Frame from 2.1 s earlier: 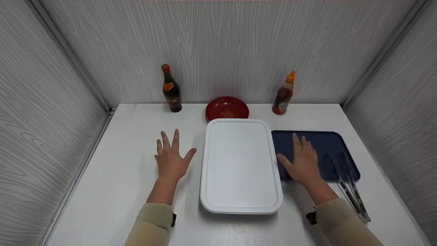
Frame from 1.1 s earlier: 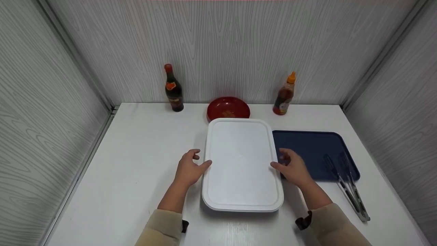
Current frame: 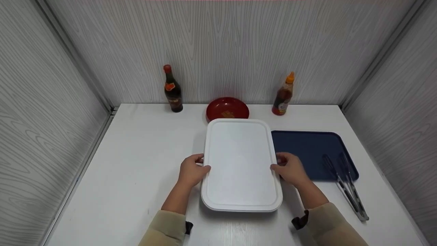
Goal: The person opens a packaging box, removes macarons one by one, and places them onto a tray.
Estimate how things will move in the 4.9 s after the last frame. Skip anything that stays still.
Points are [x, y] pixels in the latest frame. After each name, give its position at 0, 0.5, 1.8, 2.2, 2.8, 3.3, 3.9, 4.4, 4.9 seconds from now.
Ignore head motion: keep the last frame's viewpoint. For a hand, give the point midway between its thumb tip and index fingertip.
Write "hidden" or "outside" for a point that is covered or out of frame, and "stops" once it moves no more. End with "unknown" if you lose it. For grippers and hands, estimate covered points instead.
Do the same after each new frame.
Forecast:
white plastic box lid: [240, 164] [241, 164] [224, 158] [206, 157] [181, 158] [164, 159] [156, 163] [156, 159] [155, 164]
left hand: [204, 157] [203, 157] [185, 153] [167, 151] [141, 153] [124, 157] [115, 160] [117, 155] [118, 158]
right hand: [271, 157] [271, 157] [256, 150] [242, 152] [217, 157] [195, 162] [178, 165] [170, 162] [169, 165]

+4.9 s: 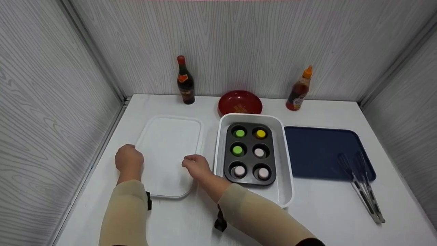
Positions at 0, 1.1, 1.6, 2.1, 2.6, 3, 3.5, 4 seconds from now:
left hand: [131, 148] [131, 148] [170, 136] [215, 161] [222, 173] stops
right hand: [181, 157] [186, 153] [246, 125] [324, 126] [357, 146] [369, 162] [364, 187] [365, 189]

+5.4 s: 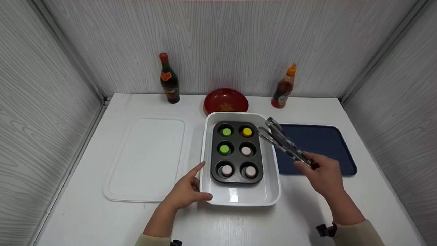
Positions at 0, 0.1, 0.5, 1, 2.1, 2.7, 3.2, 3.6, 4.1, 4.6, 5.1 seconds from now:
metal tongs: [285, 143] [278, 146] [257, 159] [247, 171] [242, 171] [243, 171] [242, 171] [241, 171] [243, 169] [255, 155] [278, 136]
pale pink macaron: [227, 170] [227, 170] [227, 170] [227, 170] [227, 170] [227, 170] [227, 170] [225, 170] [225, 167] [233, 150] [256, 128]
right hand: [295, 156] [289, 156] [271, 164] [260, 173] [258, 176] [257, 176] [257, 176] [256, 177] [256, 175] [266, 160] [288, 144]

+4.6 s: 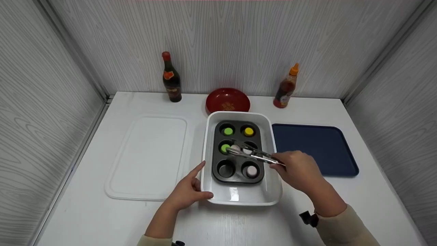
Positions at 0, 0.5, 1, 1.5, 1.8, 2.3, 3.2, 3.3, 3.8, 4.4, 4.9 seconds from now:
metal tongs: [257, 154] [280, 136] [295, 129] [295, 132] [294, 133] [293, 135] [296, 132] [296, 131] [294, 128] [271, 132] [254, 140]
pale pink macaron: [235, 149] [258, 127] [280, 121] [281, 125] [280, 127] [280, 130] stops
right hand: [268, 160] [290, 143] [305, 136] [303, 140] [301, 141] [299, 142] [302, 139] [302, 139] [301, 136] [280, 139] [262, 145]

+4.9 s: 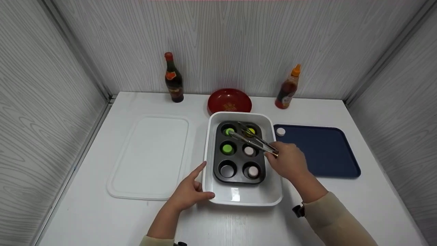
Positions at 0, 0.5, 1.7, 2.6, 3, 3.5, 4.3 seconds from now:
metal tongs: [255, 140] [247, 147] [243, 150] [246, 148] [251, 143] [270, 132] [313, 127]
green macaron: [227, 148] [227, 148] [227, 148] [229, 143] [232, 135] [251, 123] [297, 117]
right hand: [264, 146] [256, 151] [253, 156] [256, 154] [259, 149] [278, 138] [320, 134]

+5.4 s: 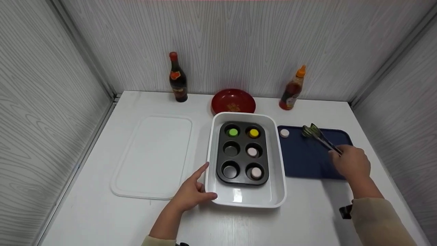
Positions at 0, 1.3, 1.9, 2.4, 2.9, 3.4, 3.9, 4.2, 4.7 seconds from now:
metal tongs: [323, 139] [320, 137] [295, 130] [266, 129] [252, 132] [247, 133] [245, 133] stops
right hand: [330, 146] [327, 144] [303, 138] [277, 136] [261, 136] [256, 137] stops

